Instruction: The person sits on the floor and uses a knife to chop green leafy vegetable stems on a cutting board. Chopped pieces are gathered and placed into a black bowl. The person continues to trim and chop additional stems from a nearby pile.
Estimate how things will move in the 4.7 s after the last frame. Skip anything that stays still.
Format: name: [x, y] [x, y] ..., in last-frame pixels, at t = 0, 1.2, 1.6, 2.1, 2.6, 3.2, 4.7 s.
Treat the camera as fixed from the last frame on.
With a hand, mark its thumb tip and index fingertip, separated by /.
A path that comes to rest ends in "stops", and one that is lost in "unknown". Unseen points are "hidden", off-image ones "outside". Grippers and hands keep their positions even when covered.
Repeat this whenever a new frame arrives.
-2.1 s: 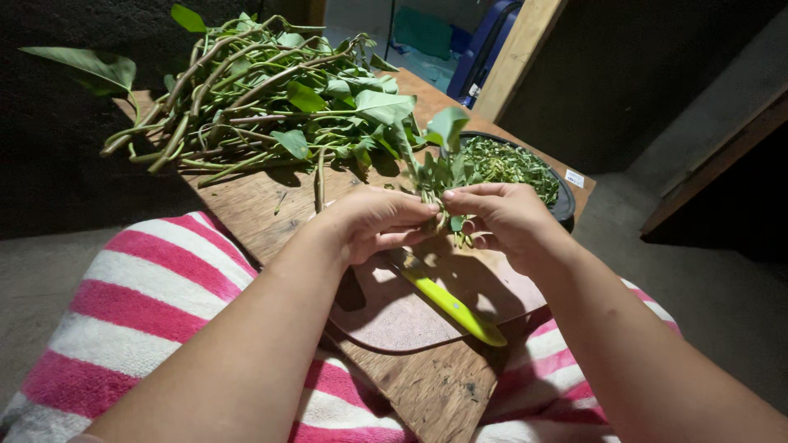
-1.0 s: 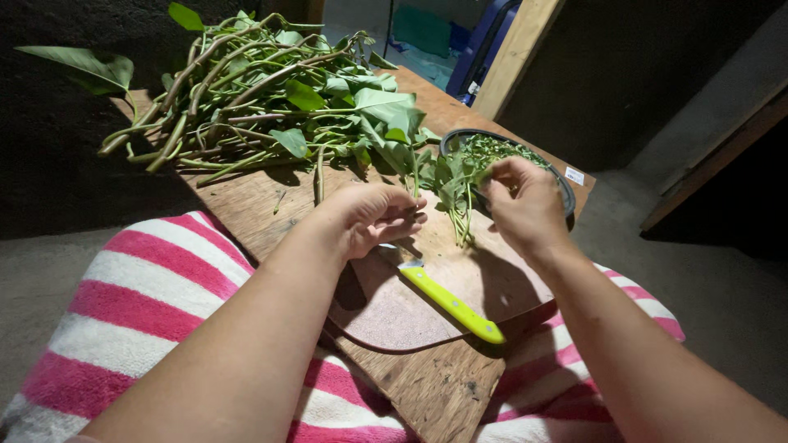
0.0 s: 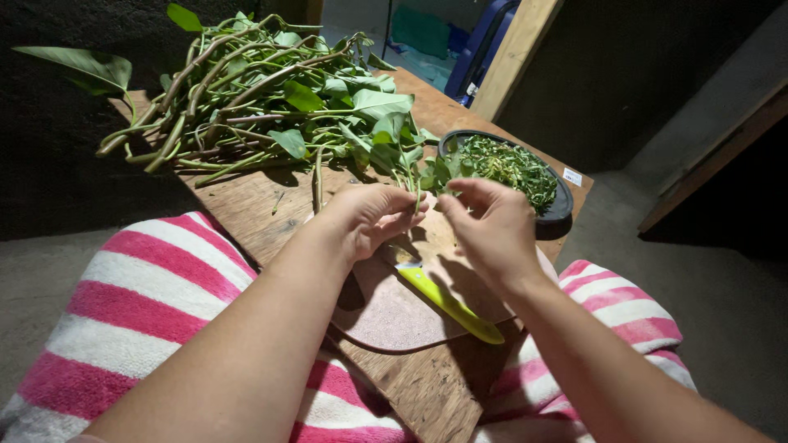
bunch of leafy green stems: [399, 158] [443, 168] [410, 149] [427, 164] [427, 166] [412, 158] [412, 160]
left hand: [418, 198]/[421, 197] [435, 211]/[439, 209] [420, 197]/[427, 200] [429, 205]/[436, 206] [433, 212]/[439, 208] [419, 200]/[424, 204] [418, 196]/[419, 199]
right hand: [445, 203]/[447, 191] [446, 212]/[451, 217] [482, 210]/[483, 217] [458, 195]/[457, 199] [447, 204]/[444, 203] [454, 232]/[465, 227] [459, 233]/[473, 233]

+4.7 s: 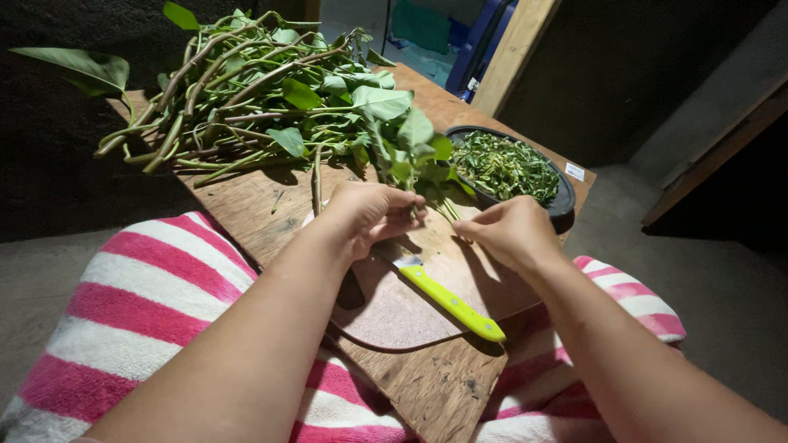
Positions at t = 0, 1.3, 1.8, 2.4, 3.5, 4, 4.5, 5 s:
bunch of leafy green stems: [410, 158] [403, 145] [397, 148] [388, 138] [365, 132] [373, 124] [376, 127] [406, 171]
left hand: [416, 193]/[417, 197] [420, 194]/[419, 196] [421, 194]/[413, 198] [413, 183]/[420, 187] [412, 160]/[423, 164] [434, 169]/[439, 177] [437, 163]/[441, 164] [375, 111]/[349, 82]
right hand: [458, 230]/[472, 230] [428, 202]/[431, 202] [424, 203]/[423, 197] [425, 211]/[410, 195] [458, 180]/[443, 174] [448, 166]/[436, 158] [447, 187]/[438, 174] [480, 203]/[476, 198]

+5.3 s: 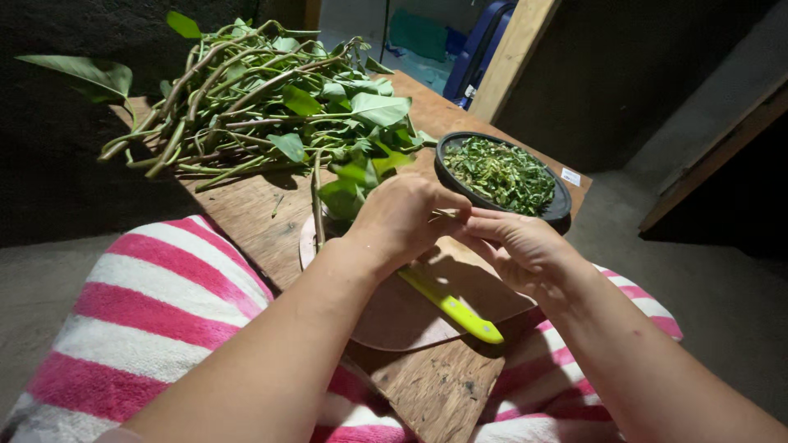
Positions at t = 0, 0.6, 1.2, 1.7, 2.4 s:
bunch of leafy green stems: [367, 185] [366, 195] [313, 158] [350, 141] [343, 209]
knife with yellow-green handle: [417, 278] [417, 278] [417, 278] [461, 252] [473, 269]
left hand: [457, 230]/[465, 215] [459, 218]/[465, 205] [387, 179]/[393, 170] [434, 160]/[437, 166] [410, 233]/[417, 227]
right hand: [467, 218]/[457, 211] [474, 208]/[464, 201] [411, 276]/[416, 245] [461, 248]/[466, 254] [468, 261]/[473, 277]

